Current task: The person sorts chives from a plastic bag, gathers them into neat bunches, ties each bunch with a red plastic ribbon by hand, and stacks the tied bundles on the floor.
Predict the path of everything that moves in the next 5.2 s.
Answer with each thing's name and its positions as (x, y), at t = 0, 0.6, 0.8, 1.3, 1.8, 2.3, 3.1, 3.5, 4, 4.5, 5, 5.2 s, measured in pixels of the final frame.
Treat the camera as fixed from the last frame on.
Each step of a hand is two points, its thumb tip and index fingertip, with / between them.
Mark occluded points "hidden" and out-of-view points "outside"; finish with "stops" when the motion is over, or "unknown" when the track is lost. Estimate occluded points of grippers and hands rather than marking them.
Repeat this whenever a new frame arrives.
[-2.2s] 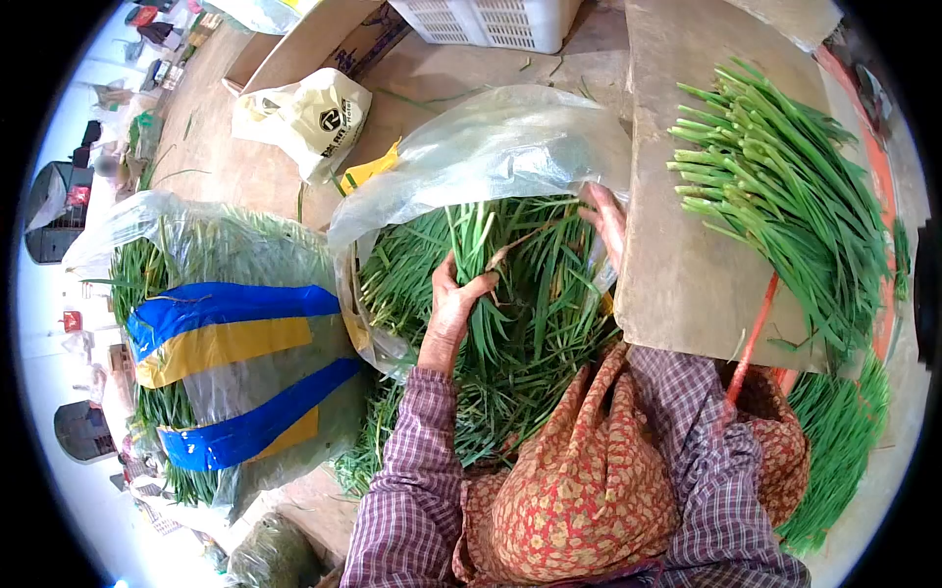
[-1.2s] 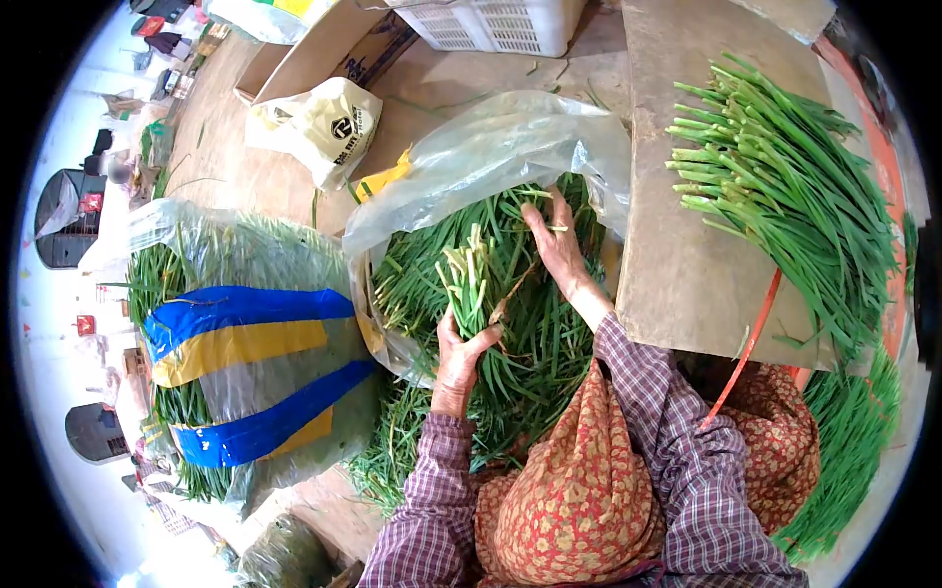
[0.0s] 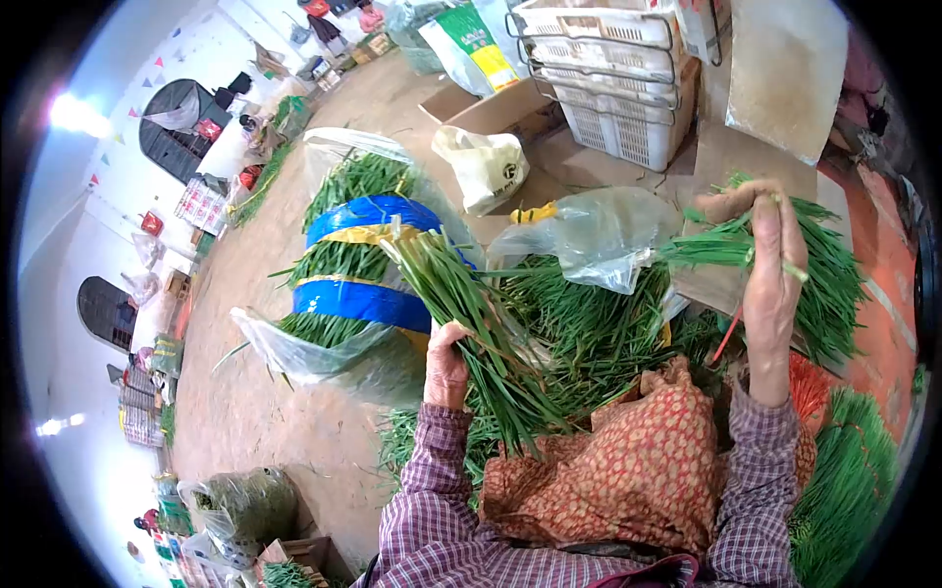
handful of green chives: (468, 326) (494, 400) (485, 402) (447, 421) (475, 421) (500, 416) (519, 426) (560, 408) (534, 418) (607, 414) (547, 423) (550, 420)
left hand: (464, 324)/(469, 291) (509, 409)/(513, 369) (500, 412)/(502, 372) (454, 428)/(470, 396) (479, 428)/(506, 397) (492, 409)/(510, 375) (481, 395)/(492, 371) (509, 394)/(507, 377) (496, 396)/(509, 376) (496, 379)/(492, 363) (530, 398)/(524, 370) (501, 380)/(511, 363)
right hand: (758, 199)/(722, 205) (520, 386)/(536, 339) (540, 368)/(542, 350) (623, 308)/(622, 291) (488, 390)/(502, 357) (519, 365)/(521, 352) (578, 319)/(571, 305) (510, 349)/(532, 330) (523, 335)/(523, 330) (574, 337)/(588, 325) (509, 359)/(525, 348) (535, 347)/(545, 341)

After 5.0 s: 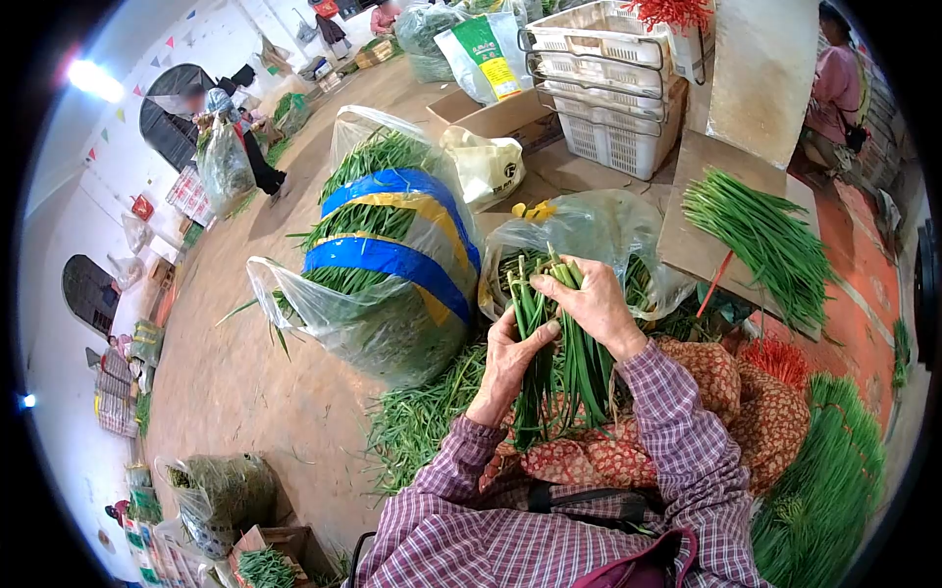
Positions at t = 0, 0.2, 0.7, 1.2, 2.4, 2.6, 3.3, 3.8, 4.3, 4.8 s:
handful of green chives: (567, 345) (570, 342) (637, 293) (669, 290) (612, 314) (600, 329) (583, 347) (590, 349) (584, 337) (582, 342)
left hand: (551, 323)/(543, 304) (526, 306)/(532, 296) (503, 291)/(506, 286) (487, 295)/(488, 292) (521, 308)/(518, 304) (505, 292)/(516, 285) (567, 304)/(571, 299) (574, 329)/(568, 314) (571, 388)/(515, 249) (606, 379)/(605, 372)
right hand: (538, 279)/(548, 277) (560, 267)/(564, 271) (638, 232)/(639, 233) (658, 237)/(658, 235) (583, 265)/(592, 246) (579, 274)/(579, 252) (571, 281)/(568, 256) (571, 281)/(583, 274) (553, 288)/(574, 283) (625, 221)/(606, 217)

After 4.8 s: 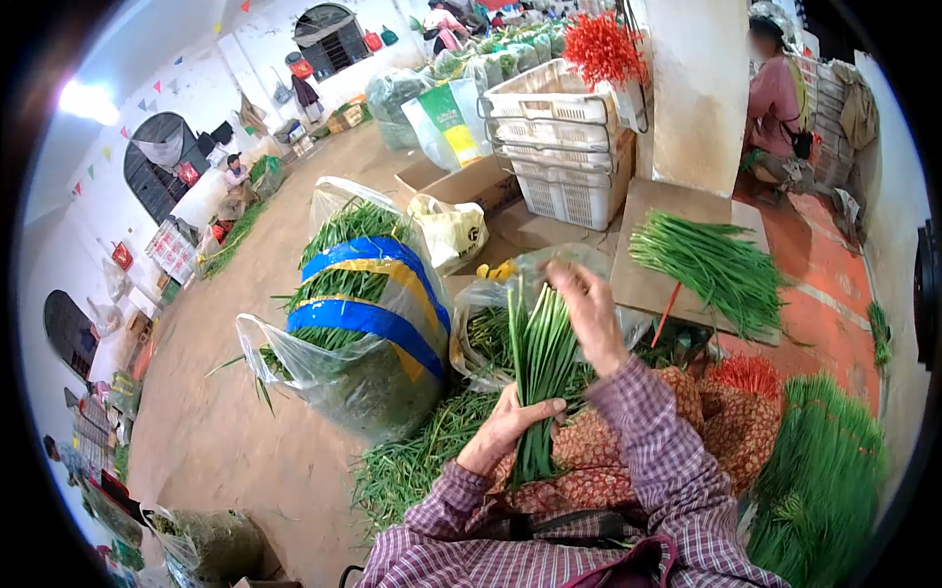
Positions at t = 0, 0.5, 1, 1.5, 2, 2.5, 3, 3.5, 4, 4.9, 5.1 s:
handful of green chives: (537, 375) (512, 376) (495, 379) (510, 387) (471, 378) (479, 381) (462, 386) (474, 381) (493, 381) (599, 423) (600, 443)
left hand: (562, 403)/(561, 398) (534, 400)/(536, 387) (513, 401)/(522, 379) (528, 418)/(531, 400) (476, 396)/(502, 372) (486, 392)/(507, 386) (471, 401)/(491, 378) (473, 399)/(505, 378) (490, 408)/(525, 384) (619, 453)/(620, 436) (590, 466)/(604, 431)
right hand: (559, 267)/(548, 267) (583, 298)/(585, 288) (597, 297)/(598, 292) (552, 287)/(553, 282) (549, 326)/(554, 310) (520, 334)/(524, 323) (607, 269)/(605, 258) (511, 347)/(517, 331) (525, 314)/(521, 299) (588, 331)/(569, 292) (582, 351)/(564, 334)

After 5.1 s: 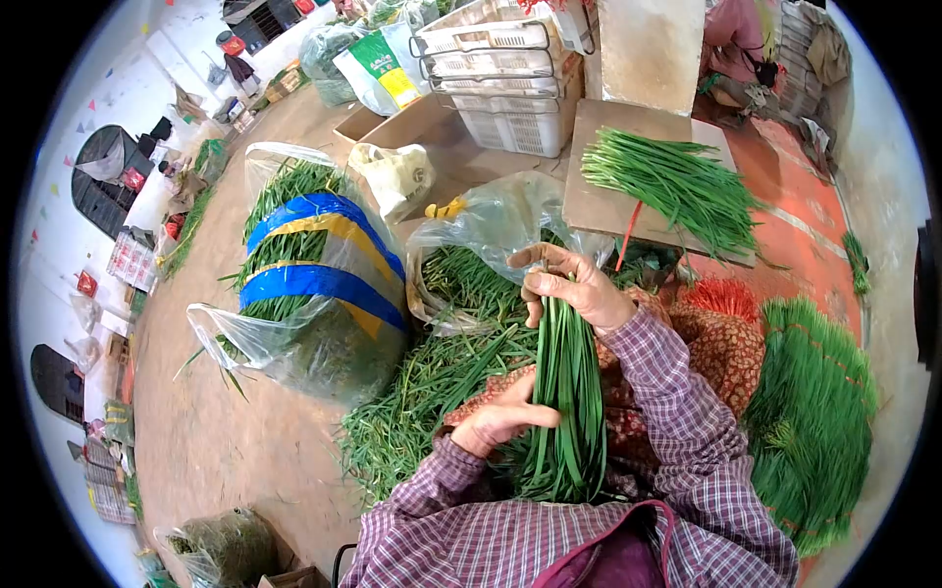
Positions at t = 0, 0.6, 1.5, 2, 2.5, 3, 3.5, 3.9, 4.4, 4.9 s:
handful of green chives: (567, 385) (558, 399) (410, 292) (418, 284) (445, 287) (570, 359) (578, 364) (614, 274) (681, 164) hidden
left hand: (558, 413)/(572, 369) (553, 333)/(563, 318) (286, 251)/(282, 240) (320, 230)/(319, 220) (551, 299)/(552, 292) (659, 423)/(666, 411) (653, 398)/(666, 378) (618, 217)/(607, 200) (623, 186)/(611, 145) (650, 191)/(649, 129)
right hand: (530, 282)/(509, 265) (502, 300)/(493, 272) (565, 270)/(566, 270) (478, 332)/(488, 321) (576, 260)/(577, 267) (620, 318)/(625, 315) (635, 300)/(630, 272) (592, 333)/(634, 217) (703, 188)/(699, 137) (663, 173)/(659, 136)

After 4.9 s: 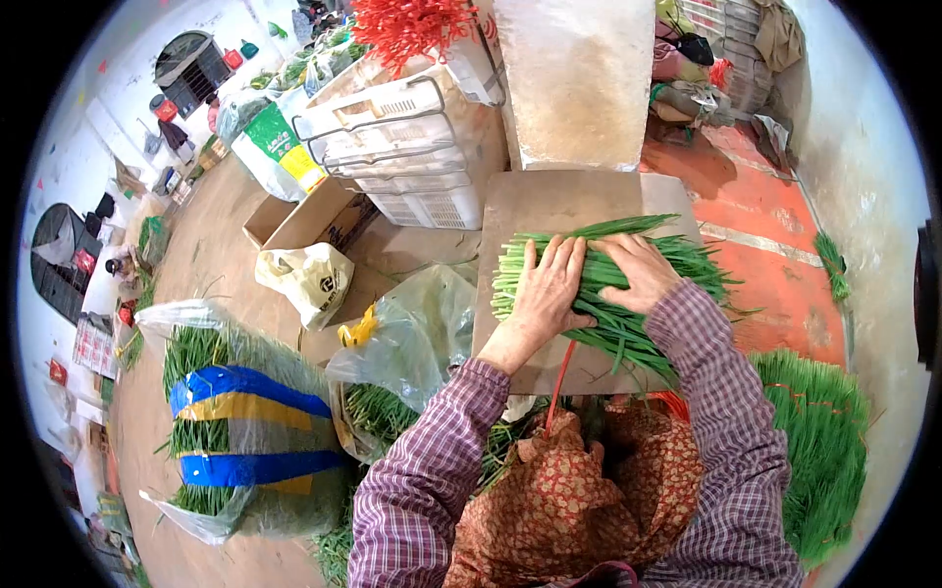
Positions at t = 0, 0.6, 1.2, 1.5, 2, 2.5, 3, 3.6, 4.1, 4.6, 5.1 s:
large bundle of green chives: (603, 287) (603, 287) (603, 287) (603, 287) (621, 286) (623, 297) (614, 300) (616, 309) (618, 311) (623, 310) (616, 317)
red plastic ribbon: (559, 382) (559, 382) (578, 338) (585, 301) (579, 281) (581, 314) (579, 309) (578, 331) (572, 318) (575, 321) (579, 320)
left hand: (586, 324)/(581, 238) (564, 334)/(581, 250) (571, 313)/(582, 245) (556, 334)/(571, 253) (566, 236)/(559, 210) (569, 270)/(561, 270) (542, 227)/(539, 233) (573, 266)/(563, 274) (575, 270)/(568, 264) (605, 249)/(583, 247) (575, 249)/(566, 255)
right hand: (603, 301)/(597, 240) (597, 321)/(593, 259) (566, 360)/(565, 357) (579, 275)/(586, 265) (580, 257)/(589, 253) (582, 286)/(590, 277) (579, 295)/(585, 291) (583, 312)/(588, 303) (573, 307)/(579, 294) (581, 310)/(587, 294) (584, 314)/(589, 308)

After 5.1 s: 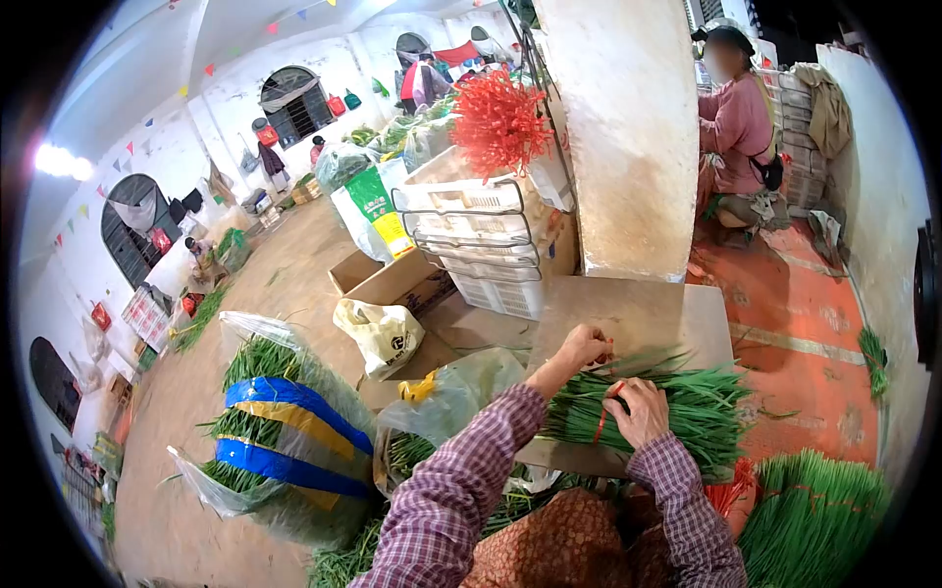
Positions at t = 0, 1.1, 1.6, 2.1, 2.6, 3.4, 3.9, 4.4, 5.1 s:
large bundle of green chives: (642, 412) (624, 455) (624, 454) (623, 451) (624, 451) (600, 433) (599, 429) (612, 424) (527, 387)
red plastic ribbon: (605, 409) (589, 450) (589, 452) (589, 457) (594, 454) (581, 410) (583, 393) (600, 396) (561, 434)
left hand: (613, 348)/(606, 352) (588, 415)/(586, 415) (587, 417)/(585, 417) (592, 459)/(588, 432) (590, 472)/(582, 425) (580, 410)/(579, 399) (580, 412)/(578, 405) (543, 429)/(536, 403) (514, 376)/(541, 357)
right hand: (608, 402)/(613, 399) (585, 435)/(597, 435) (587, 432)/(595, 437) (591, 435)/(609, 432) (600, 429)/(615, 427) (579, 385)/(583, 385) (588, 384)/(596, 382) (597, 391)/(595, 395) (593, 394)/(580, 401)

